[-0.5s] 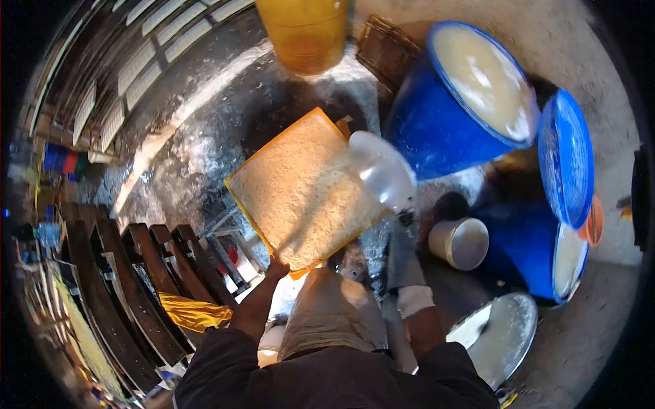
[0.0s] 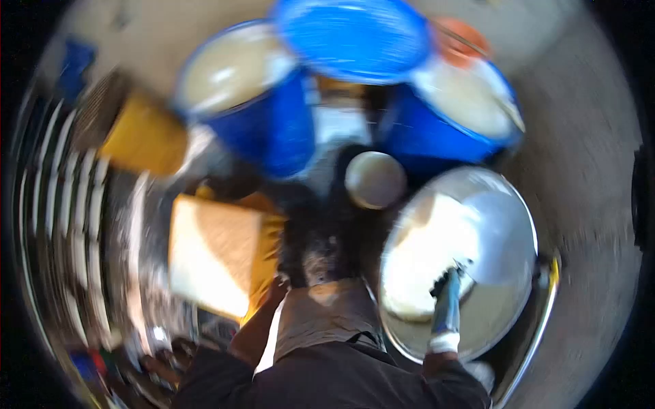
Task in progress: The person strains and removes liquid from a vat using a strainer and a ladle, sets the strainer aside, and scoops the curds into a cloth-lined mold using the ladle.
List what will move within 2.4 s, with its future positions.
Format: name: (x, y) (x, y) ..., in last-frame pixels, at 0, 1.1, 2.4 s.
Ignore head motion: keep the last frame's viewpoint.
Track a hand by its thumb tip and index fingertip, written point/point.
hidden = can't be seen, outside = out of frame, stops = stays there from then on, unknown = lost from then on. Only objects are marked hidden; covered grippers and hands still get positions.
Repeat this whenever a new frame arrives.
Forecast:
large metal ladle: (493, 237) (444, 220) (220, 266)
left hand: (287, 281)/(281, 273) (336, 267)/(326, 257) (254, 324)/(250, 327)
right hand: (450, 268)/(447, 272) (428, 243)/(430, 249) (249, 291)/(250, 293)

